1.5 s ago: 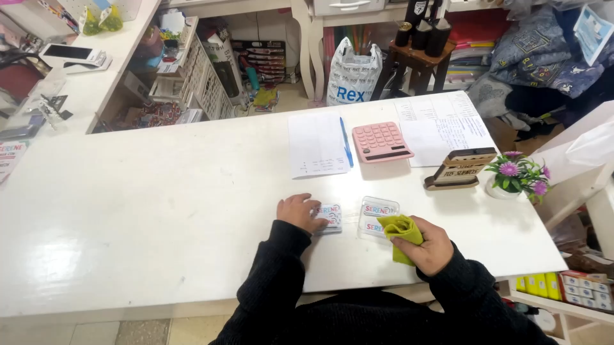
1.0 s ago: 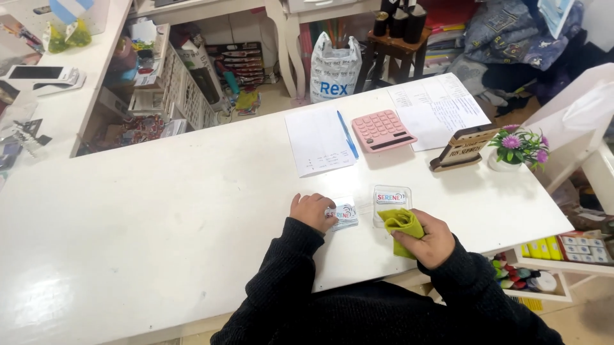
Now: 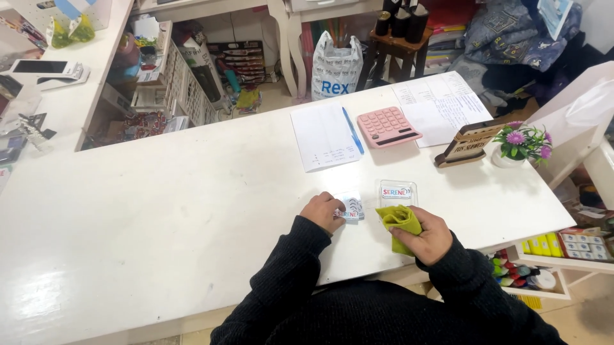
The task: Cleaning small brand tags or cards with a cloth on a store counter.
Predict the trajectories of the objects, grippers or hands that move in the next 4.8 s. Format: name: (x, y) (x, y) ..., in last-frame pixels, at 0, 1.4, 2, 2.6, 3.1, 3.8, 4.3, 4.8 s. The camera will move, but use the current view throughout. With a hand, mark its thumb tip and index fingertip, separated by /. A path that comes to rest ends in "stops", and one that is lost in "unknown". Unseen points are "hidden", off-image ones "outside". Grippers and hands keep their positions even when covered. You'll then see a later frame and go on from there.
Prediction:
green cleaning cloth: (401, 225) (397, 225) (394, 222) stops
small Serene brand tag: (349, 205) (348, 207) (354, 237) (354, 249) stops
small Serene brand tag: hidden hidden (342, 210) (345, 210) (341, 209) (359, 219) (363, 212) (368, 212)
left hand: (341, 220)/(340, 210) (345, 217)/(341, 207) (356, 236)/(353, 231) (343, 218)/(336, 209) (331, 217)/(327, 208) (360, 222)/(360, 210) (357, 215)/(355, 204) (366, 223)/(361, 199)
right hand: (392, 232)/(395, 223) (386, 230)/(389, 222) (383, 229)/(387, 220) (380, 229)/(384, 221) (381, 229)/(384, 220) (375, 228)/(379, 219) (374, 222)/(379, 220) (380, 216)/(381, 214)

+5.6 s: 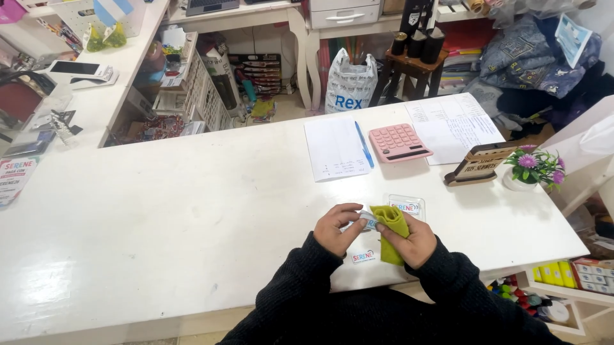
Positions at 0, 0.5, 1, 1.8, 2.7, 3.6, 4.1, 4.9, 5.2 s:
green cleaning cloth: (391, 230) (396, 225) (383, 233) (397, 237) (449, 217) (413, 220) (403, 222) (389, 246) (394, 238)
small Serene brand tag: (369, 222) (353, 218) (365, 227) (383, 223) (415, 203) (405, 200) stops
small Serene brand tag: hidden hidden hidden hidden hidden (356, 215) (351, 214) (381, 230) (382, 228)
left hand: (365, 222)/(364, 217) (343, 212)/(337, 213) (370, 228)/(369, 225) (375, 226)/(374, 224) (394, 201)/(385, 199) (345, 219)/(343, 210) (341, 215)/(343, 207) (379, 235)/(381, 230) (388, 229)/(387, 225)
right hand: (380, 227)/(384, 224) (384, 221)/(387, 214) (371, 242)/(373, 224) (395, 241)/(392, 236) (442, 216)/(444, 214) (395, 226)/(407, 210) (387, 227)/(399, 215) (383, 247)/(384, 242) (384, 241)/(383, 235)

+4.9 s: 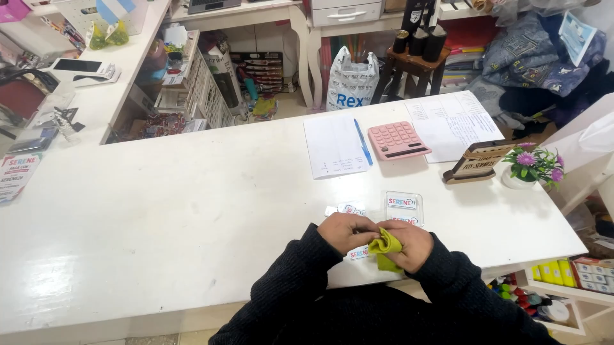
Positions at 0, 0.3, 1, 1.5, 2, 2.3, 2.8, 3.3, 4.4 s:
green cleaning cloth: (386, 247) (391, 239) (447, 226) (445, 223) (422, 225) (404, 227) (403, 229) (393, 241) (446, 232)
small Serene brand tag: (377, 231) (378, 230) (411, 214) (410, 202) (406, 205) (406, 205) (406, 205) (406, 205) hidden
small Serene brand tag: hidden hidden hidden hidden (346, 215) (348, 213) (353, 212) (378, 233) (405, 198)
left hand: (375, 237)/(378, 231) (384, 231)/(384, 227) (397, 209)/(394, 208) (397, 213)/(401, 214) (342, 201)/(337, 196) (348, 221)/(330, 221) (344, 220)/(339, 218) (384, 238)/(388, 230) (395, 196)/(388, 195)
right hand: (380, 248)/(381, 243) (381, 242)/(380, 236) (435, 227)/(439, 219) (435, 225)/(438, 218) (408, 229)/(414, 218) (391, 231)/(397, 218) (391, 237)/(397, 220) (381, 251)/(384, 228) (437, 229)/(436, 222)

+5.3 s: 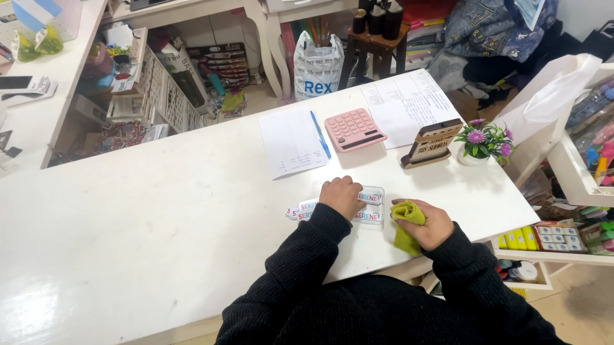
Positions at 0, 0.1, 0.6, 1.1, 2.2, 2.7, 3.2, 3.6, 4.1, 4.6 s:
green cleaning cloth: (408, 222) (405, 226) (397, 232) (396, 233) (381, 232) (361, 236) (362, 237) (358, 237) (386, 229) (413, 223)
small Serene brand tag: hidden hidden hidden hidden (320, 212) (312, 213) (312, 214) (338, 233) (364, 225) (368, 210)
left hand: (362, 202)/(358, 190) (365, 200)/(359, 194) (355, 205)/(349, 212) (353, 196)/(358, 181) (315, 197)/(314, 193) (301, 218)/(301, 207) (300, 218)/(302, 212) (344, 237)/(344, 227) (356, 224)/(351, 214) (358, 203)/(360, 199)
right hand: (396, 221)/(395, 207) (393, 225)/(393, 208) (386, 232)/(387, 218) (385, 233)/(387, 223) (369, 237)/(374, 222) (349, 243)/(354, 222) (350, 244)/(355, 225) (345, 251)/(349, 226) (367, 237)/(373, 227) (394, 227)/(400, 218)

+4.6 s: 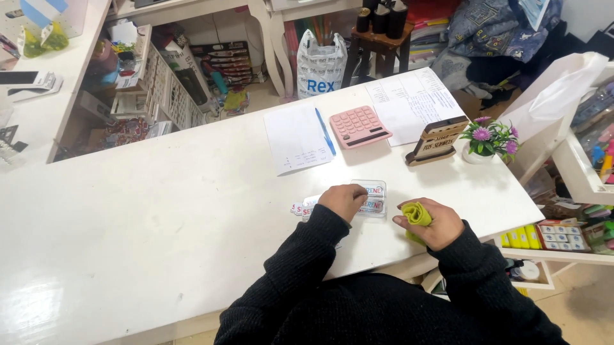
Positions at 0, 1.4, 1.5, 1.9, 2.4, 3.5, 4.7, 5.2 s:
green cleaning cloth: (416, 218) (377, 232) (377, 232) (373, 227) (365, 233) (370, 239) (411, 223) (384, 226)
small Serene brand tag: hidden (317, 211) (317, 212) (326, 211) (337, 228) (350, 232) (370, 193) (367, 194)
left hand: (362, 197)/(364, 194) (307, 214)/(308, 205) (308, 214)/(308, 206) (316, 214)/(317, 207) (335, 223)/(334, 212) (352, 231)/(351, 227) (357, 197)/(358, 189) (304, 208)/(302, 199)
right hand: (398, 221)/(403, 213) (360, 234)/(370, 218) (358, 235)/(369, 217) (356, 230)/(366, 211) (349, 233)/(357, 229) (354, 239)/(357, 230) (392, 217)/(404, 218) (365, 226)/(377, 223)

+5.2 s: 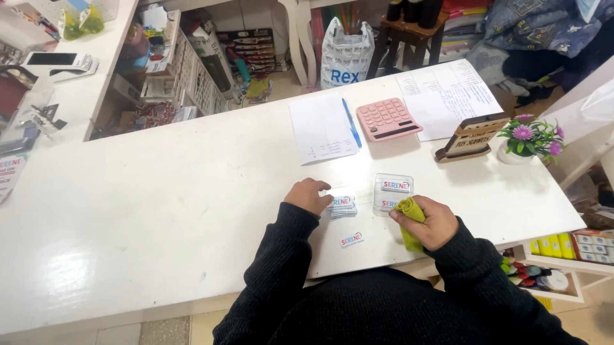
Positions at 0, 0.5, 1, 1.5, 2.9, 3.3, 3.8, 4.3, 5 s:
green cleaning cloth: (411, 219) (402, 221) (401, 222) (400, 222) (422, 225) (441, 225) (444, 223) (420, 223) (397, 227)
small Serene brand tag: (342, 200) (342, 200) (343, 203) (341, 203) (390, 203) (399, 184) (402, 183) (397, 185) (397, 185)
left hand: (328, 197)/(326, 187) (330, 206)/(329, 198) (331, 204)/(331, 196) (329, 211)/(330, 196) (382, 196)/(382, 193) (390, 181)/(385, 174) (390, 182)/(384, 180) (349, 179)/(345, 180) (331, 212)/(331, 199)
right hand: (391, 218)/(404, 216) (383, 220)/(396, 218) (382, 219)/(395, 219) (381, 221)/(395, 219) (404, 224)/(415, 218) (423, 221)/(435, 220) (425, 221)/(438, 220) (401, 224)/(416, 222) (379, 227)/(391, 221)

